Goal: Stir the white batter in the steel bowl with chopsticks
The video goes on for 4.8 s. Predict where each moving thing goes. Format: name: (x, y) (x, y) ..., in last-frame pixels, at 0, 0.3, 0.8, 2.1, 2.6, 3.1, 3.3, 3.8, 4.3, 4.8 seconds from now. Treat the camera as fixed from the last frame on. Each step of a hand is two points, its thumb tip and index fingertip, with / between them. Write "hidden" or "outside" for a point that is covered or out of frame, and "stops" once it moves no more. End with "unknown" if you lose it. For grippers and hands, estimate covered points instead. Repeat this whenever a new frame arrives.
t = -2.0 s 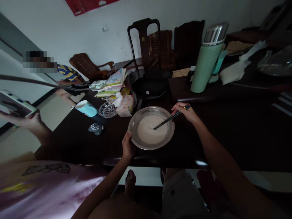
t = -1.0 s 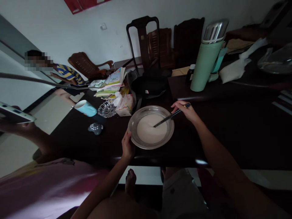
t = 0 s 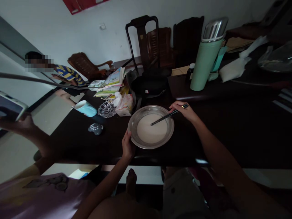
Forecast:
left hand: (131, 131)/(132, 125) (131, 131)/(132, 125) (131, 131)/(132, 125) (131, 131)/(133, 126) (131, 131)/(132, 126) (131, 131)/(132, 127) (130, 131)/(133, 126) (67, 155)/(82, 144) (132, 131)/(133, 126) (131, 131)/(133, 125)

